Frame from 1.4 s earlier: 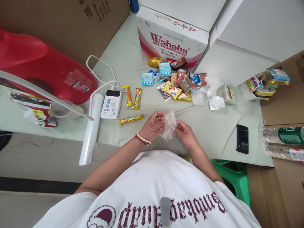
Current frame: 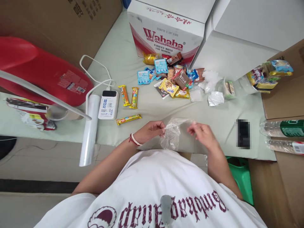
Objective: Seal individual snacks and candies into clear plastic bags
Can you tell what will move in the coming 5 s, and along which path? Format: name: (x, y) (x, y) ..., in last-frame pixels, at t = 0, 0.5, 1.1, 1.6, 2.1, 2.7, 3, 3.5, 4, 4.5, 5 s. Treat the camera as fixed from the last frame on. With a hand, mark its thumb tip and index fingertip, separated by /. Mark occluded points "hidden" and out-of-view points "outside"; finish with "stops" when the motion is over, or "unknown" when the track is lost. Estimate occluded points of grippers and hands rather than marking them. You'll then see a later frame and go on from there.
clear plastic wrap sheet: (173, 132) (167, 134) (175, 129) (173, 129) (175, 129) (175, 133) (169, 129) (176, 121) (182, 120) (181, 123) (179, 126)
left hand: (168, 132)/(163, 133) (155, 123)/(152, 127) (170, 127)/(169, 128) (165, 126)/(165, 126) (167, 118)/(167, 123) (154, 119)/(155, 125) (160, 118)/(153, 113) (156, 115)/(155, 109) (154, 137)/(162, 135) (161, 130)/(163, 122) (159, 133)/(163, 123)
right hand: (191, 122)/(189, 128) (178, 125)/(178, 120) (185, 126)/(185, 125) (180, 129)/(182, 131) (185, 130)/(187, 133) (200, 123)/(196, 122) (177, 123)/(177, 117) (199, 113)/(200, 111) (205, 114)/(205, 111) (189, 134)/(184, 129) (180, 84)/(185, 73)

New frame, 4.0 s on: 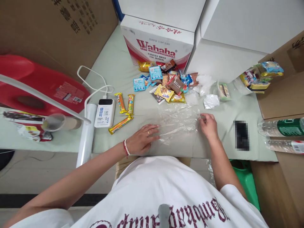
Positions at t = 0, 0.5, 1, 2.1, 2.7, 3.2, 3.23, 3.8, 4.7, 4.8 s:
clear plastic wrap sheet: (179, 124) (178, 127) (175, 130) (170, 133) (173, 129) (178, 130) (179, 130) (176, 129) (177, 125) (178, 125)
brown and red snack packet: (176, 85) (176, 85) (174, 82) (172, 133) hidden hidden hidden hidden hidden hidden
white and dark brown snack packet: (157, 95) (157, 95) (157, 95) (154, 96) (170, 131) (172, 129) (172, 130) (176, 131) (178, 128) (178, 129)
left hand: (151, 142)/(159, 140) (158, 135)/(160, 127) (157, 139)/(160, 127) (158, 139)/(167, 131) (161, 140)/(163, 126) (159, 140)/(161, 125) (158, 140)/(161, 126) (156, 140)/(156, 142) (168, 132)/(179, 129) (168, 130)/(178, 127)
right hand: (202, 117)/(202, 114) (186, 138)/(182, 133) (176, 88)/(180, 78) (156, 100)/(158, 94) (173, 138)/(168, 123) (175, 136)/(172, 121) (175, 137)/(173, 122) (192, 149)/(189, 151) (192, 126)/(193, 128) (190, 119)/(191, 118)

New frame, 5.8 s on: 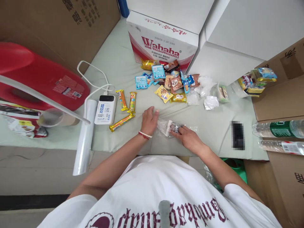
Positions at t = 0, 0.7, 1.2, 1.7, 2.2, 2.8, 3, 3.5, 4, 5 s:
clear plastic wrap sheet: (175, 129) (185, 131) (179, 128) (192, 124) (224, 91) stops
white and dark brown snack packet: (174, 129) (183, 131) (179, 128) (192, 124) (224, 91) stops
clear plastic wrap sheet: (193, 98) (193, 98) (193, 98) (193, 98) (193, 98) (193, 98) (193, 98) (193, 98) (182, 119) (184, 124)
left hand: (157, 115)/(157, 112) (179, 129)/(180, 131) (177, 129)/(174, 123) (188, 147)/(193, 124) (146, 142)/(146, 136) (149, 137)/(150, 135) (161, 129)/(162, 132) (161, 134)/(160, 136) (183, 122)/(179, 121) (168, 117)/(167, 112)
right hand: (180, 135)/(170, 131) (190, 132)/(189, 126) (185, 130)/(180, 129) (193, 129)/(193, 126) (224, 85)/(222, 86) (196, 101)/(195, 102) (193, 115)/(192, 115) (197, 98)/(195, 98) (183, 124)/(182, 124) (202, 131)/(202, 128)

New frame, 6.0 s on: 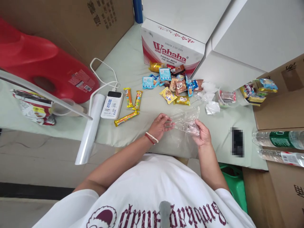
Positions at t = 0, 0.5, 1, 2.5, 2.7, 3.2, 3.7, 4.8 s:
clear plastic wrap sheet: (184, 123) (181, 131) (171, 131) (171, 131) (173, 131) (172, 129) (172, 129) (169, 127)
yellow snack packet: (168, 95) (168, 95) (168, 95) (168, 98) (170, 119) (174, 118) stops
brown nut snack packet: (178, 69) (178, 69) (178, 69) (178, 69) (178, 69) (178, 69) (178, 69) (177, 85)
brown packet with round white logo: (181, 86) (181, 86) (181, 86) (181, 86) (181, 86) (180, 87) hidden (194, 103)
left hand: (171, 114)/(167, 119) (175, 119)/(169, 122) (161, 115)/(155, 117) (161, 132)/(158, 119) stops
right hand: (194, 120)/(195, 123) (193, 124)/(193, 122) (189, 125)/(190, 124) (171, 103)/(170, 96) (177, 123)/(173, 119) (185, 90)/(179, 80) (187, 97)/(188, 90) (176, 89)/(180, 83)

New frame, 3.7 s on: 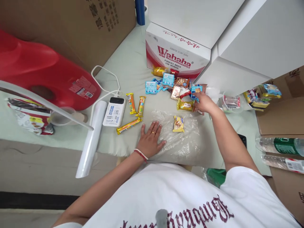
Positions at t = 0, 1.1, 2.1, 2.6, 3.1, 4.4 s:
clear plastic wrap sheet: (177, 136) (173, 133) (172, 142) (173, 140) (177, 137) (173, 134)
brown nut snack packet: (182, 82) (182, 91) (175, 139) (175, 136) (175, 136) (171, 135)
left hand: (165, 140)/(162, 125) (165, 141)/(162, 126) (164, 140)/(162, 125) (157, 157)/(163, 147) (155, 139)/(153, 143) (153, 126)/(154, 124)
right hand: (191, 102)/(192, 95) (181, 95)/(185, 88) (177, 142)/(174, 131) (182, 150)/(181, 137) (197, 143)/(194, 144) (173, 142)/(166, 141)

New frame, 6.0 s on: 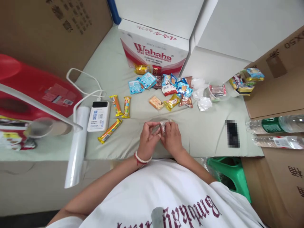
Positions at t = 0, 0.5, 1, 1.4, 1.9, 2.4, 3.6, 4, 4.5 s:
clear plastic wrap sheet: (163, 127) (238, 100) (215, 87) (217, 86) stops
yellow snack packet: hidden (238, 101) (215, 88) (217, 86) stops
brown nut snack packet: (163, 127) (237, 104) hidden hidden hidden hidden hidden hidden hidden
clear plastic wrap sheet: (205, 104) (205, 104) (205, 104) (205, 104) (197, 112) (177, 127) (158, 127) (156, 128) (158, 123)
left hand: (160, 132)/(156, 125) (140, 135)/(139, 133) (141, 141)/(144, 139) (140, 142)/(144, 140) (153, 132)/(155, 132) (174, 121)/(172, 126) (148, 123)/(143, 126) (143, 123)/(140, 126) (135, 122)/(133, 124)
right hand: (160, 131)/(162, 126) (243, 100)/(247, 99) (219, 80)/(218, 82) (215, 93)/(214, 94) (201, 114)/(198, 111) (183, 126)/(179, 125) (167, 128)/(165, 128) (167, 124)/(166, 123) (169, 114)/(171, 115)

